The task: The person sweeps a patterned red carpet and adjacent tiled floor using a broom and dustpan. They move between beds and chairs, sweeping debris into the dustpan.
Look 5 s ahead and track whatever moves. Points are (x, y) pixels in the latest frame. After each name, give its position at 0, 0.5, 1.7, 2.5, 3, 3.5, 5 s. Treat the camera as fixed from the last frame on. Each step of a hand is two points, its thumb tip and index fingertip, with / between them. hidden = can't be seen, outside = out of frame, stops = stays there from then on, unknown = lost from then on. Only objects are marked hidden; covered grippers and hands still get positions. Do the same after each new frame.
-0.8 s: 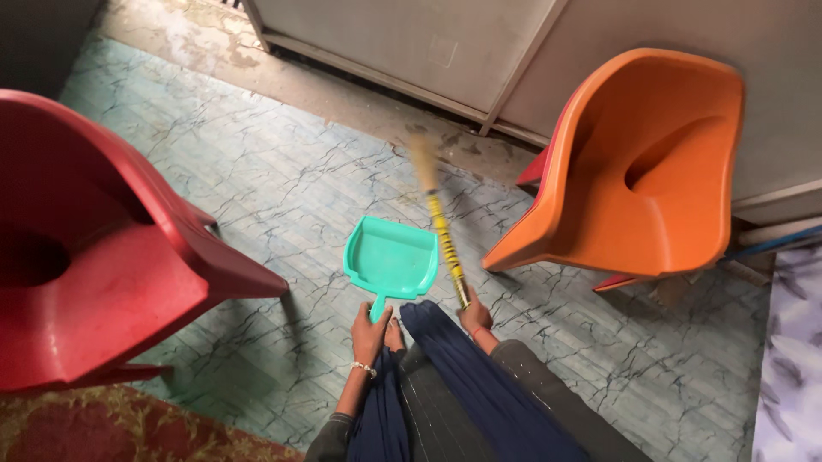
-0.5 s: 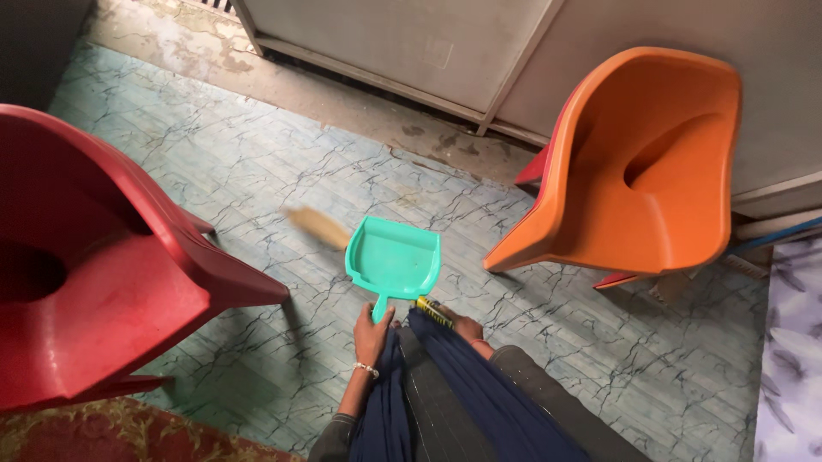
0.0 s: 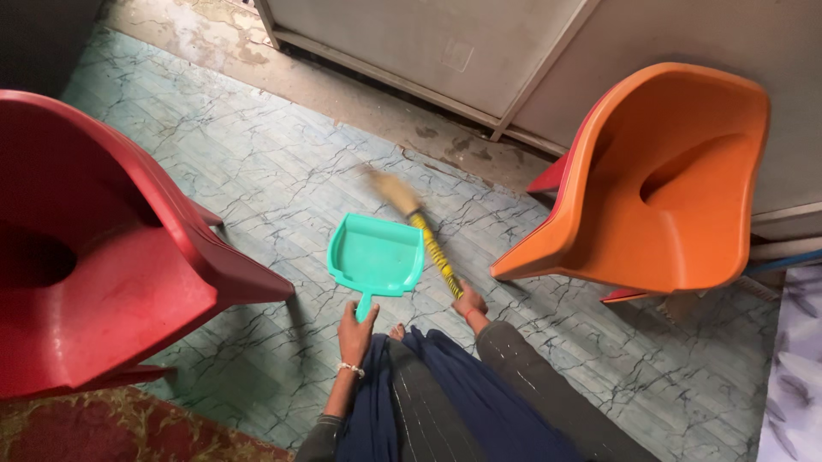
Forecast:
turquoise plastic dustpan: (375, 258) (383, 247) (365, 232) (378, 204) (388, 175) (376, 170) (343, 197)
grass broom with yellow handle: (420, 227) (413, 206) (429, 183) (346, 211) (391, 144) (333, 185) (314, 191)
left hand: (376, 306)/(361, 307) (381, 292)/(366, 292) (369, 273)/(356, 278) (381, 241)/(368, 246) (395, 209)/(383, 218) (384, 204)/(373, 212) (357, 226)/(347, 237)
right hand: (448, 302)/(460, 273) (440, 294)/(452, 260) (435, 250)/(452, 224) (426, 259)/(421, 232) (439, 208)/(443, 188) (411, 220)/(411, 205) (377, 214)/(386, 208)

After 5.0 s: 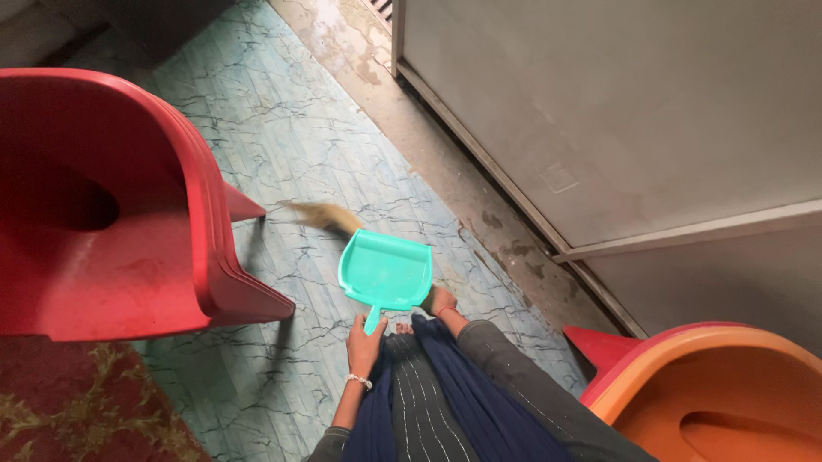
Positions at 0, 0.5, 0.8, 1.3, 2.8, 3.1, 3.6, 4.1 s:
turquoise plastic dustpan: (385, 273) (388, 270) (399, 266) (389, 255) (349, 311) (344, 312) (374, 345) (353, 366)
grass broom with yellow handle: (360, 239) (433, 208) (385, 213) (373, 228) (369, 269) (404, 273) (392, 282) (346, 324)
left hand: (385, 318)/(370, 320) (384, 314)/(369, 314) (393, 310)/(379, 309) (384, 302)/(369, 298) (343, 363)/(329, 360) (343, 365)/(329, 365) (388, 395)/(374, 399) (375, 410)/(366, 413)
right hand: (413, 296)/(426, 289) (435, 280)/(453, 272) (425, 293)/(438, 278) (421, 304)/(436, 288) (390, 347)/(411, 332) (397, 338)/(396, 337) (433, 364)/(439, 338) (433, 369)/(422, 342)

